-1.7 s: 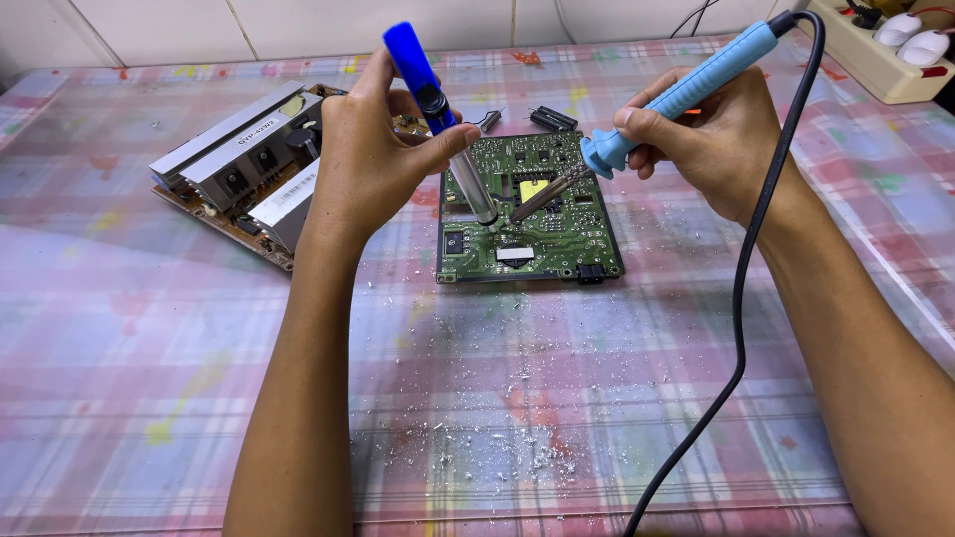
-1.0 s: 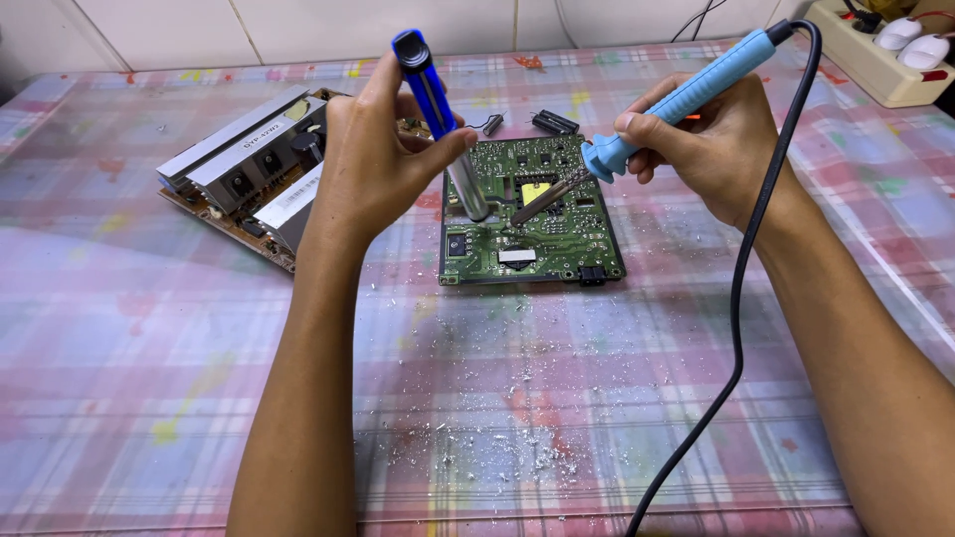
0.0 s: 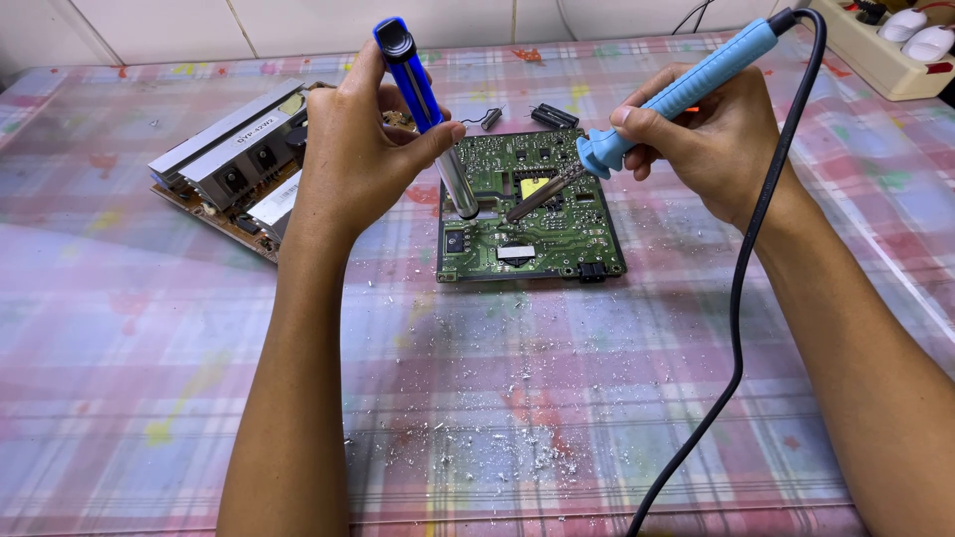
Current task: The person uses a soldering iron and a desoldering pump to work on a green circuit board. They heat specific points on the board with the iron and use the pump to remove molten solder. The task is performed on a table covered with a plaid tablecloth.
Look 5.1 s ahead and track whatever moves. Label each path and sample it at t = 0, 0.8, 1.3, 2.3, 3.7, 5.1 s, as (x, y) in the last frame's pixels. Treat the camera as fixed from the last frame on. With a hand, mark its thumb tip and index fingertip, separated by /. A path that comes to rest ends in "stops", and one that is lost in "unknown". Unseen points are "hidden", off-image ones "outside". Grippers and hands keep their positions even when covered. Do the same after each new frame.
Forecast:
light blue soldering iron: (654, 112) (651, 112) (625, 120) (615, 133) (610, 153) (614, 154)
blue and silver desoldering pump: (433, 124) (431, 124) (434, 124) (443, 126) (436, 126) (376, 134)
left hand: (460, 130)/(417, 75) (461, 129)/(415, 75) (465, 133)/(419, 77) (476, 133)/(431, 85) (467, 131)/(425, 87) (345, 46)/(372, 130)
right hand: (610, 116)/(622, 127) (606, 114)/(619, 127) (581, 112)/(591, 134) (561, 133)/(579, 150) (554, 155)/(574, 170) (564, 158)/(579, 170)

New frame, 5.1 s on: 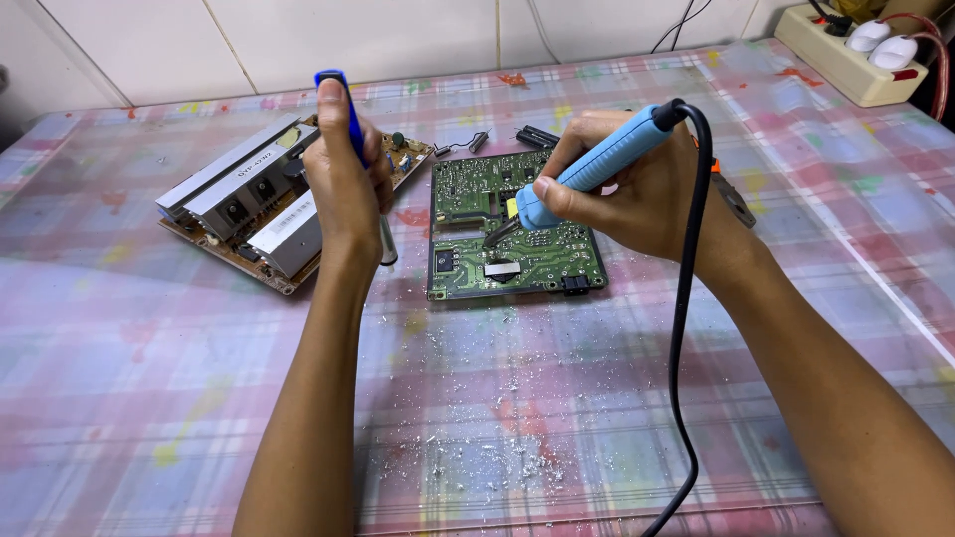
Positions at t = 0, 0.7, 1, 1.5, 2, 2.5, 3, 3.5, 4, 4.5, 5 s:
light blue soldering iron: (579, 178) (590, 168) (596, 161) (606, 154) (608, 154) (608, 154) (605, 157) (592, 164) (581, 166) (577, 171) (607, 136)
blue and silver desoldering pump: (361, 167) (445, 144) (445, 142) (440, 147) (455, 152) (451, 151) (451, 153) (400, 151) (383, 142) (380, 135) (316, 107)
left hand: (328, 91)/(358, 164) (474, 130)/(430, 70) (480, 142)/(439, 91) (466, 143)/(428, 114) (483, 157)/(450, 113) (477, 152)/(444, 113) (473, 151)/(448, 113) (422, 149)/(391, 116) (407, 141)/(374, 108) (406, 132)/(365, 97) (333, 91)/(282, 86)
right hand: (533, 182)/(549, 193) (547, 179)/(562, 184) (553, 169)/(568, 174) (563, 156)/(574, 167) (562, 160)/(573, 166) (564, 159)/(575, 167) (561, 164)/(573, 171) (553, 166)/(561, 174) (544, 166)/(554, 170) (543, 169)/(550, 170) (579, 129)/(587, 123)

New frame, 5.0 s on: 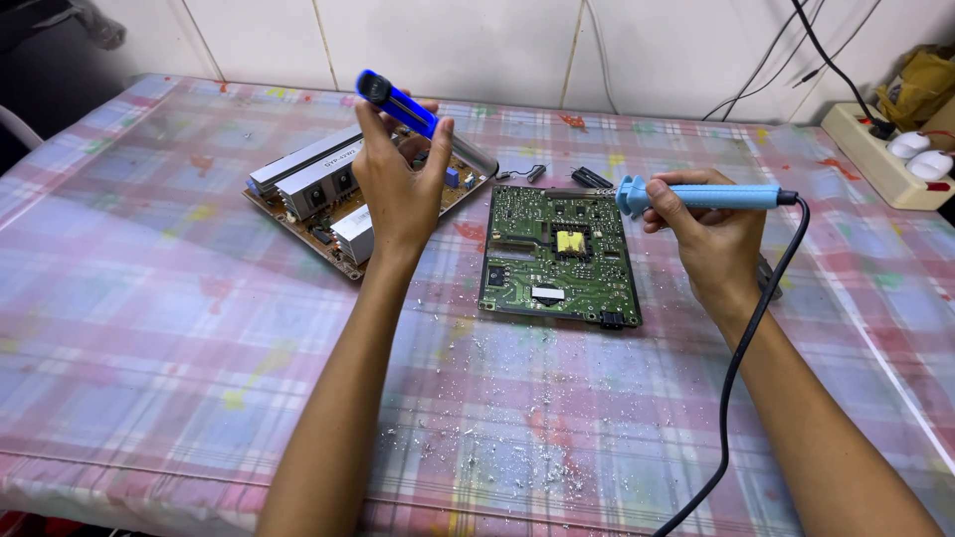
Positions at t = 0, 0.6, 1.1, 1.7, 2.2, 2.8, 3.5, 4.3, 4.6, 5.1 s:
light blue soldering iron: (671, 195) (664, 199) (668, 200) (670, 201) (642, 215) (630, 222) (595, 265) (596, 260) (597, 262) (583, 273)
blue and silver desoldering pump: (430, 127) (429, 165) (428, 163) (447, 179) (462, 181) (472, 191) (473, 190) (469, 193) (470, 193) (480, 199)
left hand: (447, 116)/(407, 105) (445, 156)/(404, 132) (444, 156)/(400, 132) (465, 175)/(426, 143) (483, 187)/(452, 160) (493, 196)/(464, 169) (493, 198)/(464, 173) (486, 199)/(460, 172) (488, 206)/(468, 172) (493, 212)/(479, 173)
right hand: (648, 185)/(655, 180) (640, 190)/(653, 180) (652, 187)/(658, 182) (655, 186)/(658, 184) (626, 203)/(631, 197) (614, 210)/(617, 209) (581, 250)/(582, 255) (581, 246)/(582, 252) (585, 245)/(585, 252) (571, 269)/(572, 271)

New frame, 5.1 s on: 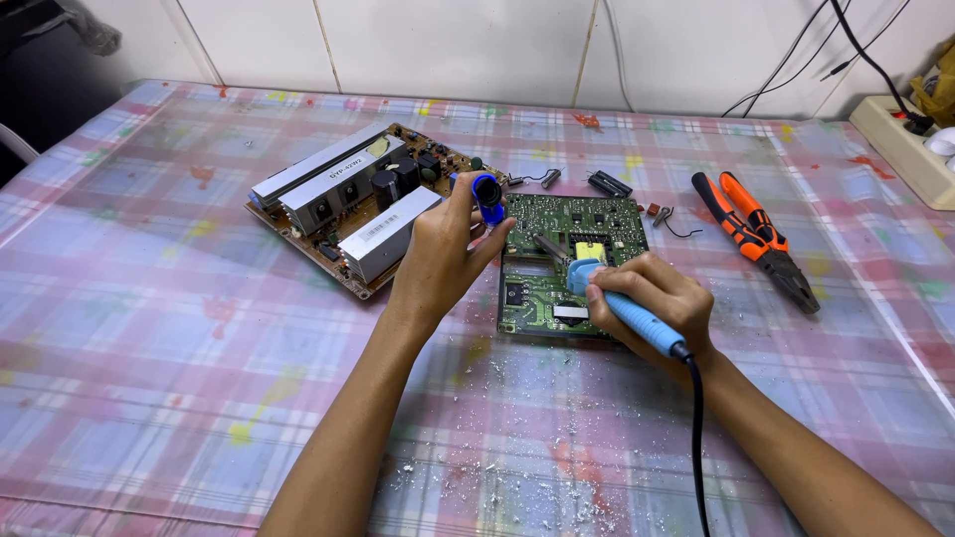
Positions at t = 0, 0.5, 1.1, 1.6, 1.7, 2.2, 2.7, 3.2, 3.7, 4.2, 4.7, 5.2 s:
light blue soldering iron: (606, 292) (619, 281) (587, 310) (616, 284) (603, 295) (633, 264) (657, 251) (675, 233) stops
blue and silver desoldering pump: (494, 213) (487, 204) (432, 197) (427, 220) (427, 224) (439, 201) (463, 190) (457, 179) (495, 201) (517, 219) (516, 219) (477, 193)
left hand: (508, 226)/(493, 186) (508, 215)/(485, 186) (437, 167)/(419, 144) (415, 145)/(441, 215) (417, 151)/(456, 199) (450, 184)/(419, 169) (503, 182)/(463, 149) (486, 179)/(448, 160) (520, 207)/(487, 175) (534, 228)/(520, 199) (533, 227)/(522, 198) (500, 198)/(473, 170)
right hand: (592, 288)/(594, 290) (602, 271)/(605, 275) (571, 302)/(573, 307) (594, 273)/(598, 277) (584, 287)/(588, 291) (621, 245)/(616, 250) (643, 230)/(643, 240) (670, 216)/(677, 225) (666, 220)/(670, 227) stops

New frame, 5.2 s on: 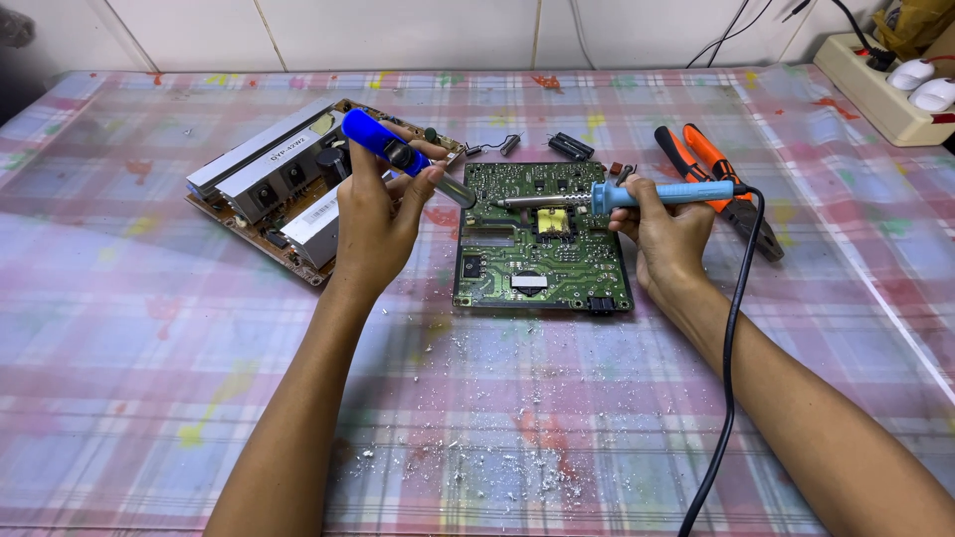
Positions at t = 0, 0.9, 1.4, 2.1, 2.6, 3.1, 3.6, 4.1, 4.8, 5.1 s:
blue and silver desoldering pump: (413, 161) (417, 162) (427, 167) (433, 170) (435, 170) (433, 168) (442, 173) (436, 153) (424, 166) (430, 166)
left hand: (438, 165)/(406, 137) (439, 165)/(410, 137) (447, 173)/(414, 144) (451, 178)/(421, 152) (451, 179)/(423, 150) (452, 178)/(421, 152) (459, 182)/(432, 156) (452, 158)/(427, 133) (436, 175)/(410, 150) (445, 176)/(423, 149)

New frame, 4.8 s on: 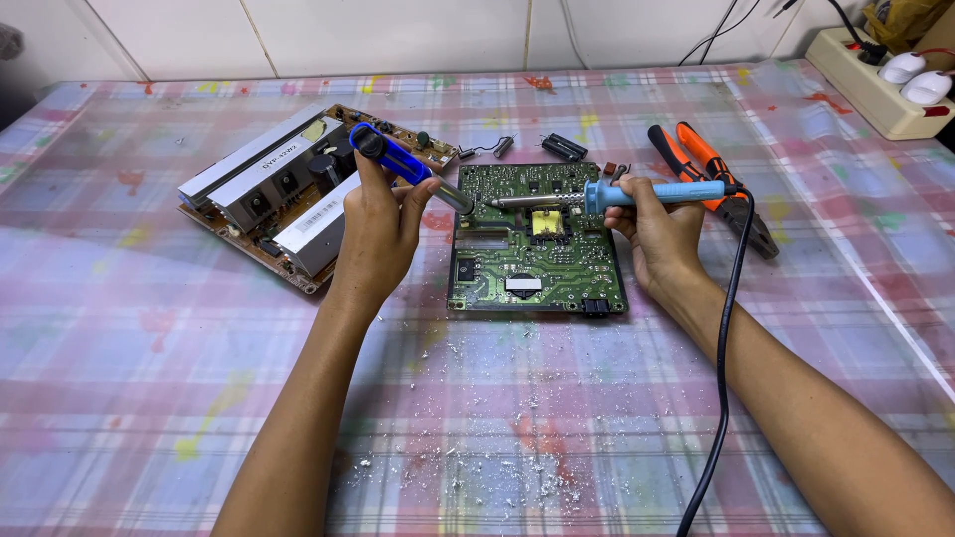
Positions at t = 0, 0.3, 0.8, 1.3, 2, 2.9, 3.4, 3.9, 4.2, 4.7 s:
light blue soldering iron: (621, 195) (622, 194) (626, 190) (659, 173) (676, 167) (670, 167) (621, 216) (676, 178) (680, 185) (681, 175)
blue and silver desoldering pump: (415, 172) (421, 172) (421, 173) (422, 175) (422, 175) (422, 175) (421, 176) (423, 176) (422, 176) (390, 165)
left hand: (428, 180)/(401, 156) (437, 182)/(414, 155) (442, 183)/(416, 155) (439, 185)/(414, 155) (440, 186)/(414, 156) (441, 186)/(415, 156) (440, 186)/(415, 157) (440, 187)/(415, 158) (440, 186)/(414, 156) (405, 159)/(367, 140)
right hand: (621, 180)/(621, 184) (617, 181)/(620, 182) (621, 176)/(625, 177) (651, 156)/(655, 159) (668, 149)/(673, 152) (660, 151)/(663, 157) (591, 206)/(606, 211) (662, 166)/(659, 171) (667, 176)/(669, 171) (661, 171)/(664, 158)

